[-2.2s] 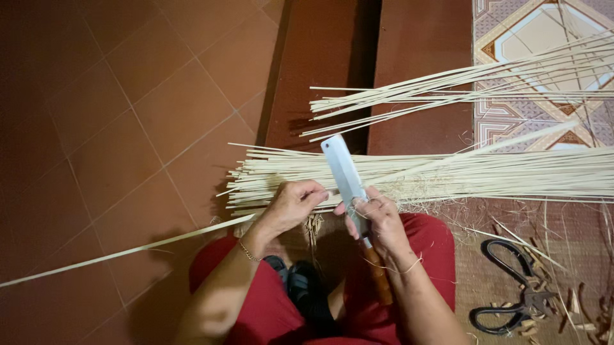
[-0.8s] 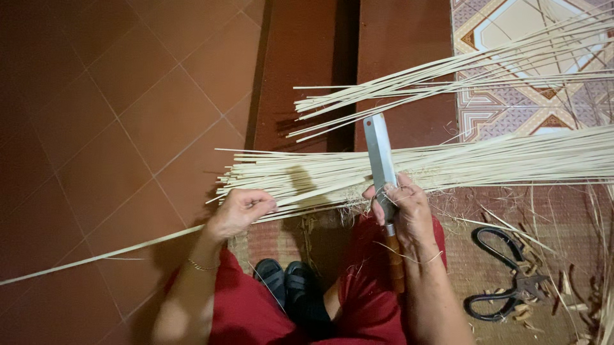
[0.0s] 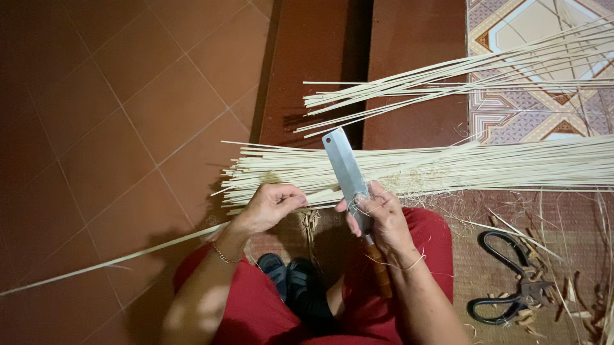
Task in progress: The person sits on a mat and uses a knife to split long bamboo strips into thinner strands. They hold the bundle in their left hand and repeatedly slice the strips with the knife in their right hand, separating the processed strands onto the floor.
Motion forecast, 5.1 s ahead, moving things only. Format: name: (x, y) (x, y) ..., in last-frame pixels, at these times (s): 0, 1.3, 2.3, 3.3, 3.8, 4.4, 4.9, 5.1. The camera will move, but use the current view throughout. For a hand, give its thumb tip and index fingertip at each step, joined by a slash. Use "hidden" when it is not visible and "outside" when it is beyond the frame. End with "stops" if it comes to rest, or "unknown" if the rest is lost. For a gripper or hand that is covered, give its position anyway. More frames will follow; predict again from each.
wooden-handled cleaver knife: (359, 207) (377, 205) (367, 205) (378, 203) (413, 198) (441, 194) (372, 206) (353, 211)
long bamboo strip: (278, 204) (256, 204) (281, 204) (291, 203) (276, 206) (241, 203) (271, 195) (279, 202)
left hand: (303, 200)/(307, 202) (289, 192)/(289, 194) (307, 197)/(307, 196) (311, 202)/(311, 198) (292, 201)/(292, 200) (250, 201)/(250, 203) (284, 191)/(285, 191) (298, 194)/(299, 191)
right hand: (360, 197)/(350, 186) (378, 191)/(375, 163) (363, 190)/(357, 182) (379, 190)/(374, 185) (415, 183)/(409, 178) (451, 179)/(444, 166) (372, 192)/(368, 168) (353, 198)/(348, 181)

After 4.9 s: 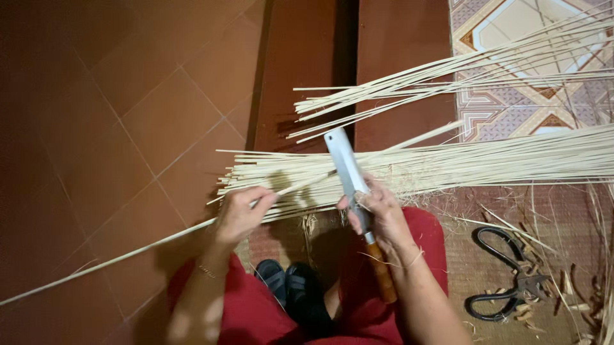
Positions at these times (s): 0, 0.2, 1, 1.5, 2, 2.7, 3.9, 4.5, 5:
wooden-handled cleaver knife: (359, 207) (340, 212) (328, 219) (356, 206) (391, 198) (439, 191) (406, 198) (449, 203) (331, 219)
long bamboo strip: (261, 201) (267, 207) (275, 213) (274, 209) (265, 211) (251, 213) (274, 192) (233, 195) (297, 196)
left hand: (273, 196)/(274, 196) (287, 199)/(288, 195) (299, 203)/(300, 204) (296, 204)/(296, 200) (282, 206)/(283, 201) (270, 211)/(269, 206) (288, 193)/(286, 188) (235, 201)/(230, 198) (302, 194)/(301, 195)
right hand: (358, 193)/(354, 169) (340, 199)/(334, 183) (326, 208)/(321, 199) (356, 195)/(350, 187) (393, 184)/(387, 177) (447, 178)/(438, 163) (408, 190)/(401, 178) (455, 180)/(448, 169) (325, 204)/(324, 194)

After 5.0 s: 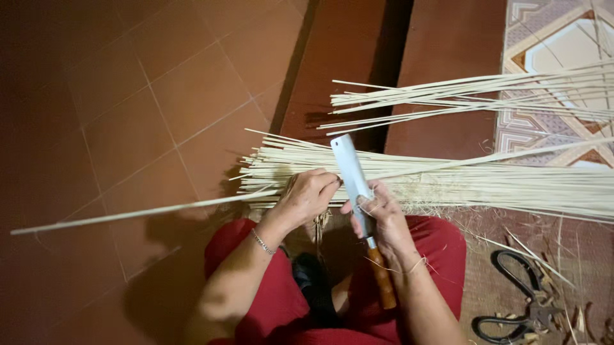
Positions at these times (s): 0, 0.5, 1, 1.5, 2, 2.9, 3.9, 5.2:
wooden-handled cleaver knife: (362, 213) (381, 209) (408, 206) (396, 210) (374, 213) (402, 209) (421, 205) (411, 207)
long bamboo strip: (331, 185) (341, 186) (352, 185) (366, 182) (371, 190) (356, 187) (345, 186) (340, 192)
left hand: (336, 184)/(334, 185) (337, 187)/(340, 182) (327, 188)/(328, 182) (331, 189)/(335, 183) (339, 193)/(343, 187) (327, 194)/(331, 188) (303, 192)/(309, 188) (332, 193)/(335, 192)
right hand: (359, 197)/(358, 187) (383, 194)/(380, 189) (411, 191)/(407, 185) (398, 193)/(390, 178) (375, 202)/(368, 191) (404, 194)/(396, 185) (424, 190)/(417, 178) (408, 192)/(399, 182)

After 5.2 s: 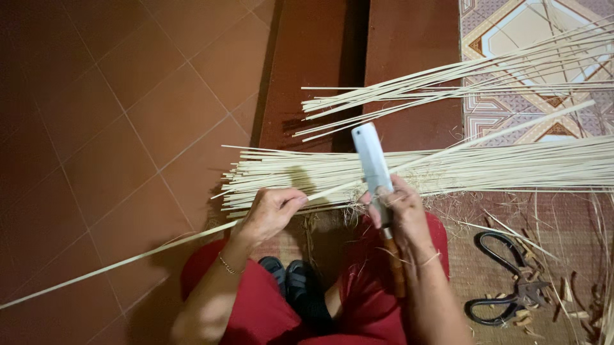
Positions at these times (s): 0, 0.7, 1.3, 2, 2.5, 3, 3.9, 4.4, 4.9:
wooden-handled cleaver knife: (382, 203) (354, 217) (356, 216) (356, 213) (356, 214) (447, 203) (405, 224) (393, 217) (390, 227)
long bamboo strip: (312, 197) (328, 192) (306, 192) (305, 195) (306, 196) (253, 192) (226, 123) hidden hidden
left hand: (305, 200)/(308, 197) (306, 198)/(308, 196) (304, 194)/(304, 190) (309, 194)/(309, 191) (311, 196)/(310, 195) (273, 184)/(275, 184) (229, 117)/(228, 118) outside unknown
right hand: (376, 190)/(368, 180) (352, 203)/(346, 189) (350, 202)/(360, 178) (340, 211)/(374, 168) (342, 209)/(358, 171) (450, 178)/(473, 158) (398, 198)/(392, 169) (387, 191)/(388, 172) (384, 198)/(386, 179)

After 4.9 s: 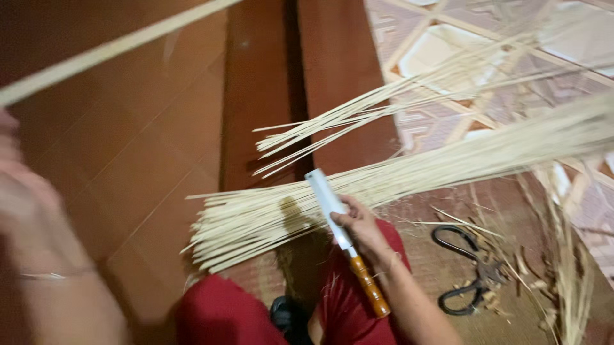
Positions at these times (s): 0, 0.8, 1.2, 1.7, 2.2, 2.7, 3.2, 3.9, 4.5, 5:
wooden-handled cleaver knife: (344, 240) (374, 218) (369, 215) (363, 214) (363, 214) (362, 215) (363, 216) (320, 230) (296, 239) (297, 239)
long bamboo strip: hidden hidden hidden hidden hidden hidden (347, 156) (296, 195) (304, 198) (302, 200)
small bunch of thin bamboo strands: (393, 107) (393, 107) (393, 107) (363, 112) (360, 115) (361, 109) stops
right hand: (332, 214)/(333, 197) (377, 194)/(373, 180) (370, 191)/(363, 178) (361, 194)/(356, 182) (359, 193)/(354, 181) (358, 194)/(353, 185) (359, 194)/(356, 186) (310, 205)/(310, 191) (286, 223)/(286, 211) (289, 223)/(288, 215)

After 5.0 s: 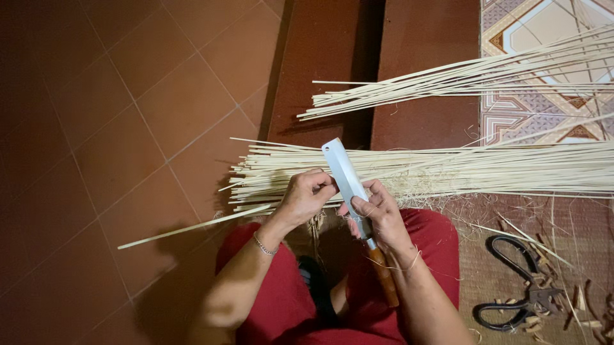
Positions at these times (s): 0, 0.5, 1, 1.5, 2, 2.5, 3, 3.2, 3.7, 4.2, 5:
wooden-handled cleaver knife: (361, 218) (375, 212) (393, 208) (410, 203) (364, 217) (399, 207) (405, 204) (404, 203) (367, 215) (391, 210) (364, 219)
long bamboo strip: (374, 176) (372, 179) (369, 178) (353, 182) (357, 181) (346, 183) (326, 183) (321, 182) (357, 182) (334, 190) (345, 189)
left hand: (333, 187)/(332, 190) (325, 190)/(325, 191) (302, 192)/(302, 193) (273, 192)/(273, 193) (337, 187)/(338, 188) (316, 189)/(317, 189) (279, 190)/(280, 191) (274, 190)/(275, 193) (338, 188)/(340, 190) (322, 192)/(324, 190) (328, 191)/(330, 193)
right hand: (356, 198)/(355, 189) (373, 193)/(370, 185) (392, 188)/(389, 181) (409, 183)/(405, 172) (361, 197)/(356, 184) (397, 187)/(391, 175) (405, 184)/(400, 171) (404, 183)/(401, 169) (361, 198)/(354, 184) (389, 192)/(382, 179) (362, 201)/(355, 186)

